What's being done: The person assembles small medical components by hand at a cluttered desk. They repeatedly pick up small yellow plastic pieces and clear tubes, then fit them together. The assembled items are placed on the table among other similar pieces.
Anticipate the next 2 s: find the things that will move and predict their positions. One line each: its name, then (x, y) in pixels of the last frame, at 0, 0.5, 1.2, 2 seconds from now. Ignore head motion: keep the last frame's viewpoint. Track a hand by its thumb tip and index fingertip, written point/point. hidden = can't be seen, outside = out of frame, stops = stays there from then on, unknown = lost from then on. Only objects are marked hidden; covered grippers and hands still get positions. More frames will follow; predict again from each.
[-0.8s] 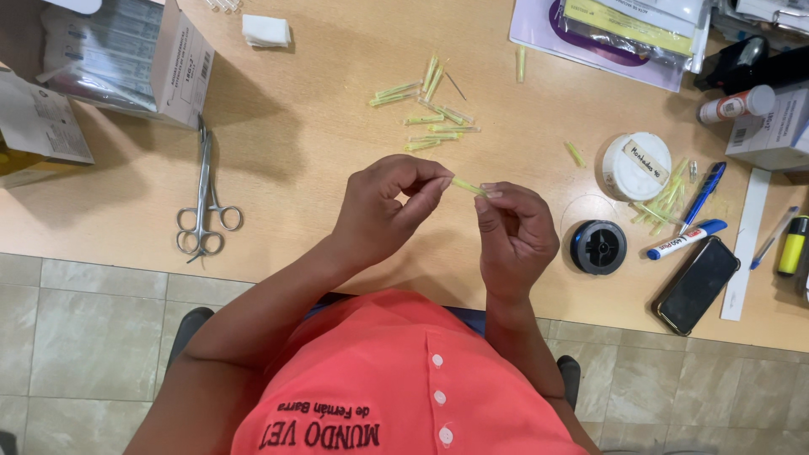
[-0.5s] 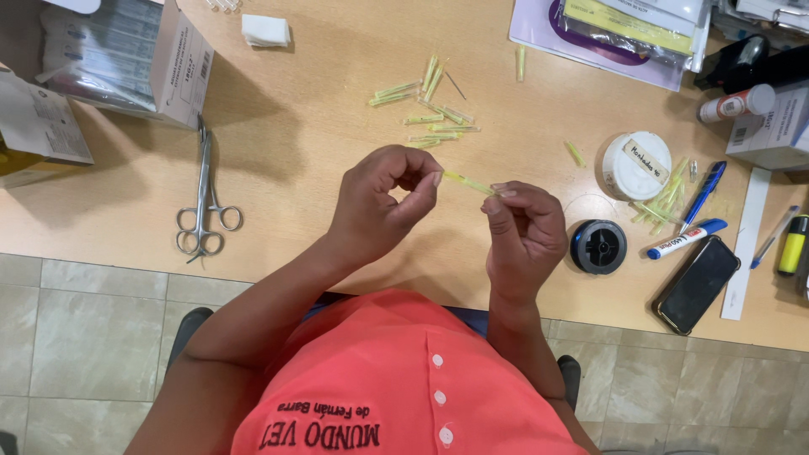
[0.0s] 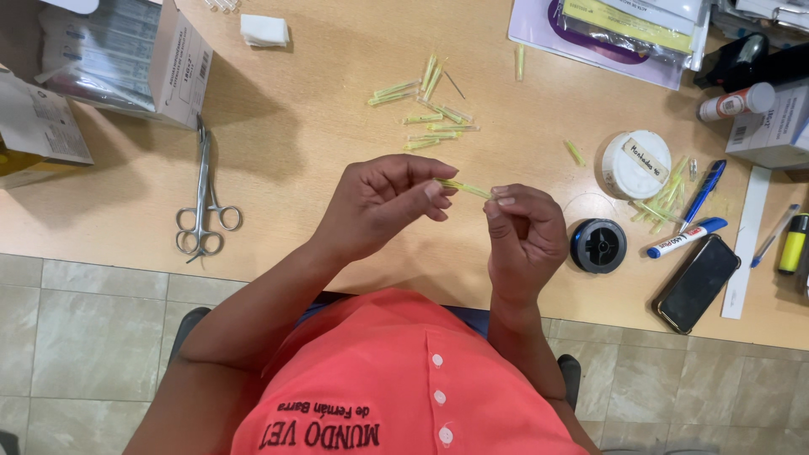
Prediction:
yellow needle with clear tube cap: (468, 188) (469, 194) (468, 196) (473, 212)
left hand: (439, 190)/(449, 172) (439, 191)/(444, 181) (443, 200)/(446, 166) (447, 216)/(448, 199)
right hand: (490, 202)/(505, 208) (501, 208)/(511, 202) (510, 207)/(523, 209) (495, 213)/(506, 222)

